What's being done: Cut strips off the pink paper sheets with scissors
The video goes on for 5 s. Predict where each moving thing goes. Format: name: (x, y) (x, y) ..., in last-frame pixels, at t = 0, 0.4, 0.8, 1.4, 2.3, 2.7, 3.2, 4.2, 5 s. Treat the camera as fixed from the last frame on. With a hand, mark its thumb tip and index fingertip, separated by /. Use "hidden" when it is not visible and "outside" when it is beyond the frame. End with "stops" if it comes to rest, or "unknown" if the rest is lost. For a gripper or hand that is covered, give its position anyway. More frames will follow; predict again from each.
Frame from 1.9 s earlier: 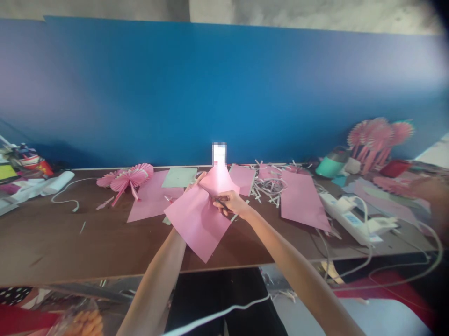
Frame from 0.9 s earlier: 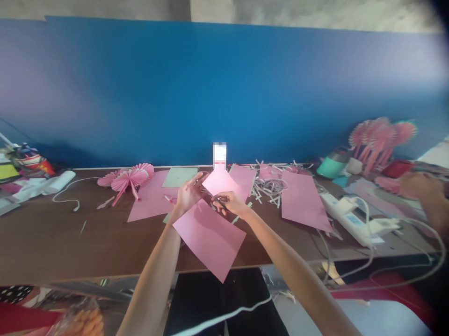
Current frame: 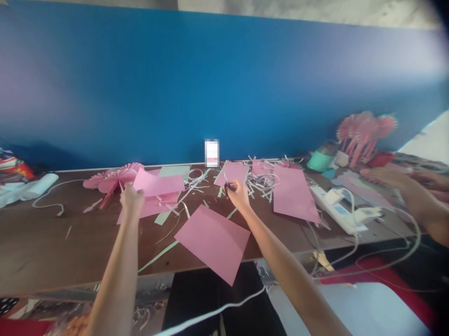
black-handled scissors: (229, 185) (234, 180) (237, 181) (229, 196) (236, 182) (231, 186) (231, 190) stops
pink paper sheet: (213, 242) (217, 245) (213, 240) (205, 216) (209, 184) (197, 179) (193, 179) stops
left hand: (147, 186)/(142, 184) (220, 216)/(219, 210) (220, 217)/(215, 215) (211, 193)/(209, 194) (207, 189)/(206, 185) (193, 185)/(191, 183) stops
right hand: (225, 187)/(227, 186) (235, 185)/(235, 184) (237, 185)/(236, 182) (225, 201)/(224, 190) (233, 186)/(235, 179) (230, 191)/(229, 186) (230, 195)/(228, 190) (227, 197)/(226, 193) (227, 197)/(226, 194)

